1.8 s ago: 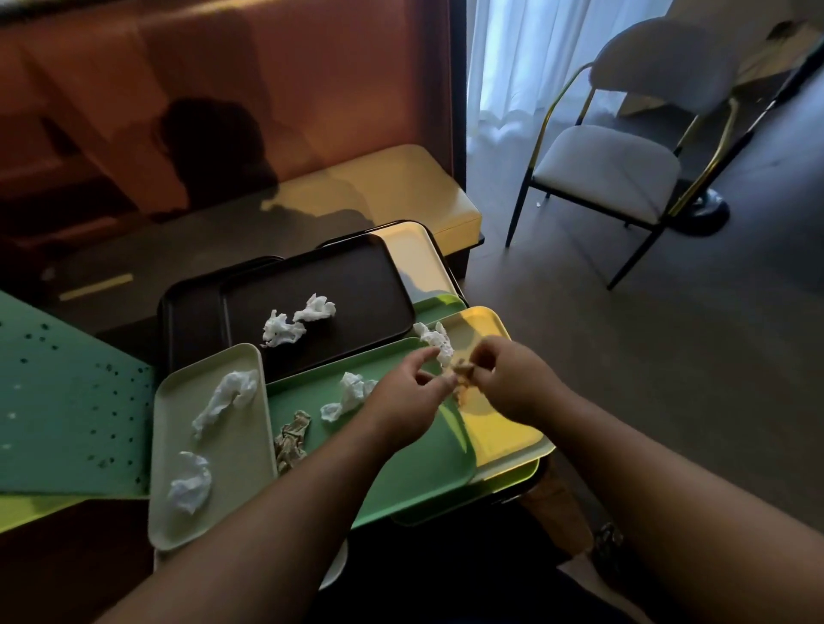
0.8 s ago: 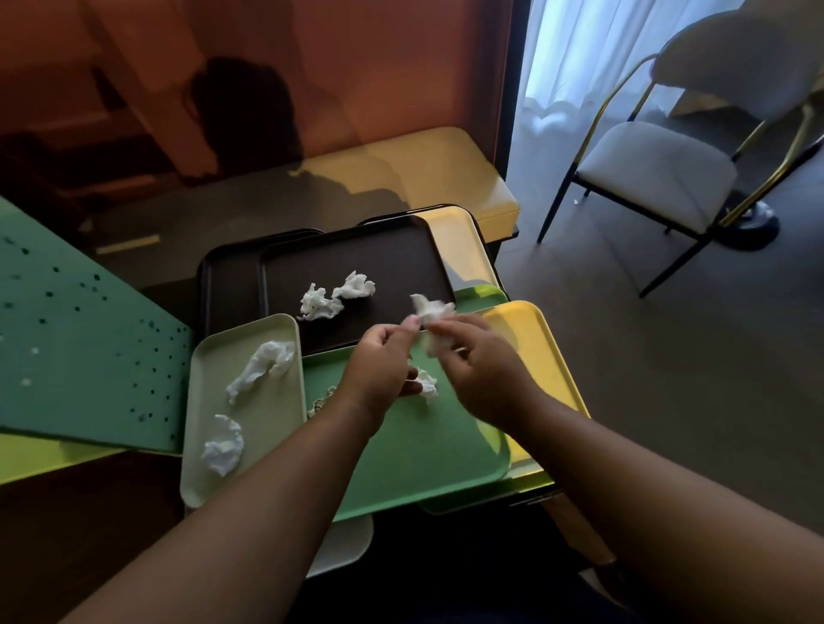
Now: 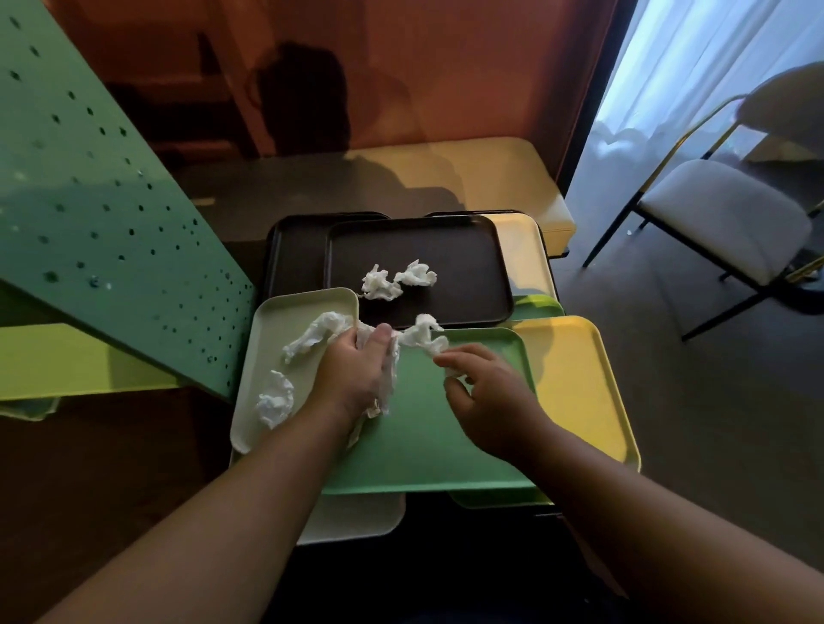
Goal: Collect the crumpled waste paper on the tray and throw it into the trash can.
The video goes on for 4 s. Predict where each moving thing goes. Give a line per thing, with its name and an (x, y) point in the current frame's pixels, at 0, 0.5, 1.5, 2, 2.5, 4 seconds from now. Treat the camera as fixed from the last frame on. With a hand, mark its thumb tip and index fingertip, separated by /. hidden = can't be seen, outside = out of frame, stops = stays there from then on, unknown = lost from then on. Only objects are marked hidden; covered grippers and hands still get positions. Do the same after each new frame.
crumpled brown paper: (359, 427) (363, 396) (354, 313) (336, 326) hidden hidden
crumpled white tissue: (416, 274) (416, 274) (416, 274) (408, 259) (344, 315) hidden
crumpled white tissue wad: (380, 284) (380, 284) (380, 284) (380, 284) (374, 282) (280, 381)
left hand: (388, 320)/(387, 344) (302, 328)/(304, 314) (352, 271)/(356, 277) (335, 275)/(339, 285) (329, 298)/(344, 292) (270, 312)/(278, 334)
right hand: (449, 377)/(436, 355) (374, 431)/(357, 406) (403, 307)/(394, 289) (414, 301)/(411, 276) (373, 302)/(372, 288) (285, 358)/(258, 354)

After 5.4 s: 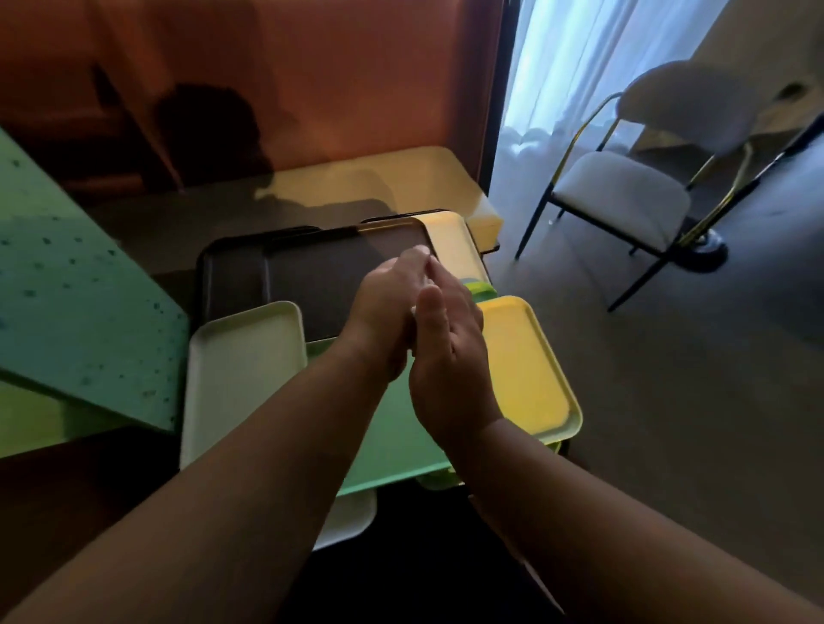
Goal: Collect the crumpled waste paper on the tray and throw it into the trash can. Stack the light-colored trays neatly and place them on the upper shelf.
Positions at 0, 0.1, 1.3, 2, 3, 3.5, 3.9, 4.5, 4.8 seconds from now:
crumpled white tissue wad: (420, 299) (487, 292) outside outside hidden hidden hidden hidden hidden
left hand: (421, 249)/(440, 271) (481, 249)/(504, 275) outside (713, 612)/outside (699, 565)/(674, 545) outside outside unknown
right hand: (433, 285)/(424, 257) (494, 278)/(480, 252) outside (701, 608)/(688, 609) (696, 564)/(684, 569) outside outside outside outside

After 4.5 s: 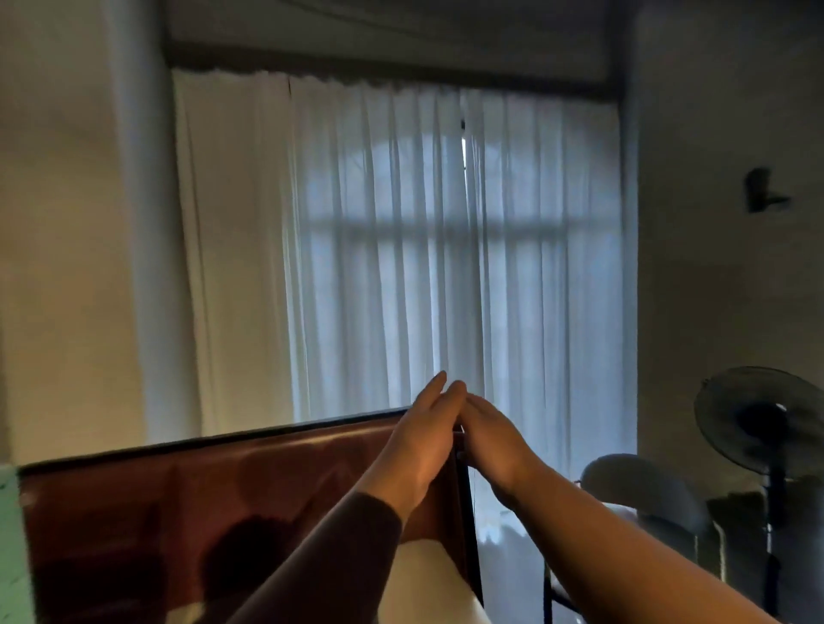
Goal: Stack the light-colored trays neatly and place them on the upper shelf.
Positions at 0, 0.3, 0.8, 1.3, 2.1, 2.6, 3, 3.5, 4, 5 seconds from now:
left hand: (463, 382)/(451, 369) (398, 375)/(394, 362) (394, 592)/(393, 594) outside outside outside outside outside outside outside
right hand: (447, 396)/(426, 406) (388, 393)/(371, 397) (406, 585)/(401, 578) outside outside outside outside outside outside outside

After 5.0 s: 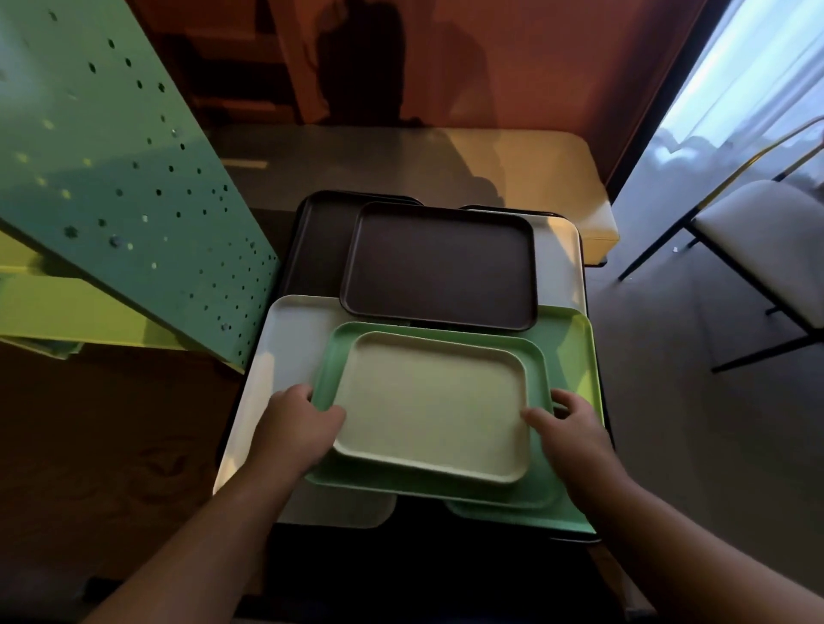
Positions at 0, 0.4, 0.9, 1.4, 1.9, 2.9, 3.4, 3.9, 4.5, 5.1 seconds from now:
small cream tray: (433, 405) (439, 287) (443, 260) (435, 245) (488, 268) (619, 408) (611, 428) (592, 421) (596, 379) (605, 381)
green tray: (434, 414) (440, 292) (444, 260) (435, 250) (470, 266) (594, 385) (592, 409) (578, 403) (581, 363) (581, 369)
dark brown tray: (440, 266) (440, 266) (435, 290) (430, 314) hidden hidden hidden hidden hidden hidden
green tray: (560, 386) (560, 386) (560, 386) (560, 386) (560, 386) (496, 419) (494, 412) (498, 397) hidden hidden
white tray: (558, 262) (558, 262) (558, 262) (558, 262) (558, 262) (558, 262) (558, 262) (558, 262) (558, 262) (473, 285)
left hand: (337, 409)/(329, 407) (354, 296)/(336, 288) (368, 264)/(346, 257) (352, 242)/(347, 257) (432, 291)/(440, 266) (468, 391)/(454, 377) (442, 402)/(434, 395) (444, 378)/(441, 361) (477, 313)/(512, 336) (440, 345)/(427, 338)
right hand: (525, 407)/(549, 390) (525, 297)/(537, 284) (511, 269)/(540, 252) (504, 263)/(535, 244) (587, 364)/(574, 369) (680, 391)/(654, 397) (668, 407)/(650, 411) (645, 394)/(627, 389) (656, 367)/(628, 369) (658, 378)/(632, 385)

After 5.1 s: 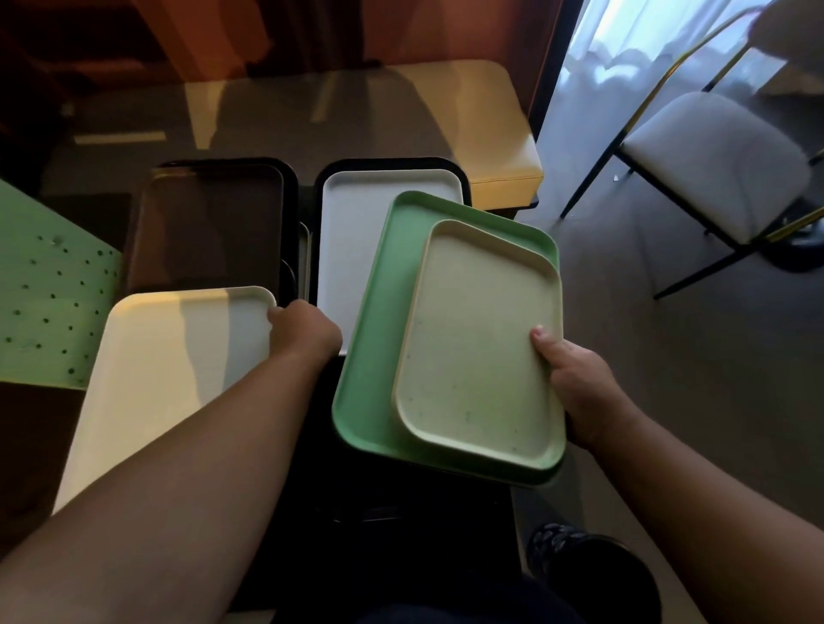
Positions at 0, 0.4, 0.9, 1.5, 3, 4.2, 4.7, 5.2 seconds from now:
small cream tray: (483, 342) (465, 329) (307, 365) (187, 425) (223, 362) (222, 373) (285, 377) (311, 370)
green tray: (449, 336) (438, 320) (274, 353) (169, 414) (187, 339) (187, 361) (259, 357) (287, 353)
white tray: (360, 251) (322, 270) (134, 326) hidden hidden hidden hidden hidden
white tray: (174, 380) (174, 380) (174, 380) (51, 399) hidden (77, 406) hidden hidden
dark brown tray: (210, 232) (210, 232) (210, 232) (210, 232) (210, 232) (210, 232) (237, 260) (235, 263)
left hand: (313, 326)/(303, 319) (296, 343)/(302, 316) (123, 426)/(156, 386) (66, 467)/(96, 454) (7, 340)/(130, 343) (34, 320)/(102, 354) (137, 339)/(108, 313) (103, 320)/(116, 318)
right hand: (533, 332)/(511, 343) (513, 313)/(500, 318) (376, 335)/(365, 327) (249, 394)/(267, 371) (316, 323)/(304, 308) (284, 362)/(270, 364) (280, 378)/(325, 352) (343, 361)/(356, 342)

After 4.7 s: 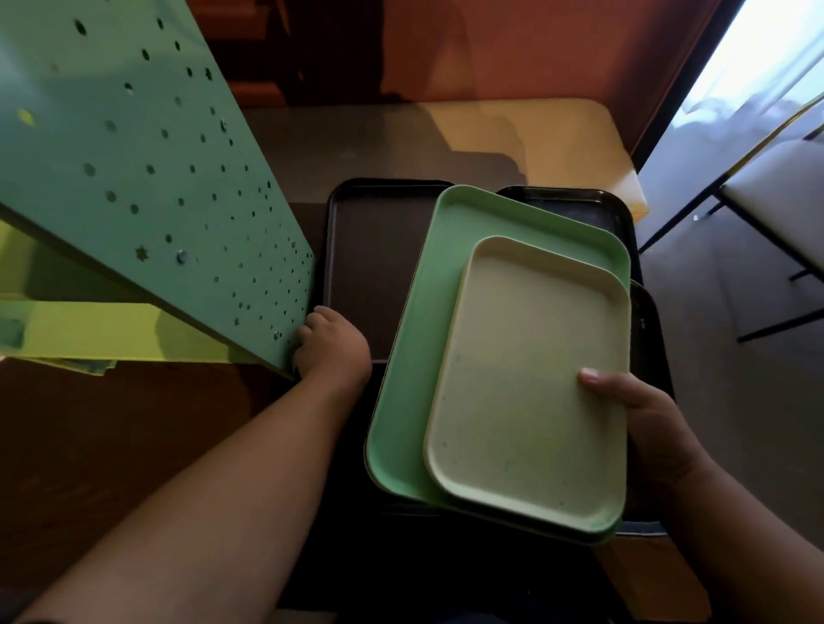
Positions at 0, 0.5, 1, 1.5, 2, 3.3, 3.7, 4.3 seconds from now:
small cream tray: (534, 383) (538, 380) (569, 348) (646, 366) (630, 367) (720, 271) hidden hidden
small cream tray: hidden hidden hidden hidden (629, 338) hidden outside hidden
green tray: (505, 363) (511, 363) (536, 332) (620, 332) (590, 320) (679, 241) hidden hidden
dark brown tray: hidden hidden hidden hidden (589, 295) hidden outside hidden
green tray: hidden hidden hidden hidden (589, 281) hidden outside hidden
white tray: hidden hidden hidden hidden (589, 265) hidden outside hidden
white tray: hidden hidden hidden hidden (601, 252) hidden outside hidden
dark brown tray: (380, 270) (386, 272) (422, 271) (506, 246) (593, 221) hidden outside hidden
left hand: (340, 336)/(312, 311) (328, 316)/(326, 315) (389, 346)/(403, 340) (569, 374)/(525, 334) (556, 370)/(560, 327) (676, 164)/(595, 224) unknown
right hand: (572, 384)/(549, 364) (598, 374)/(574, 357) (629, 350)/(586, 326) (715, 370)/(706, 311) (684, 375)/(701, 319) outside/(732, 206) unknown

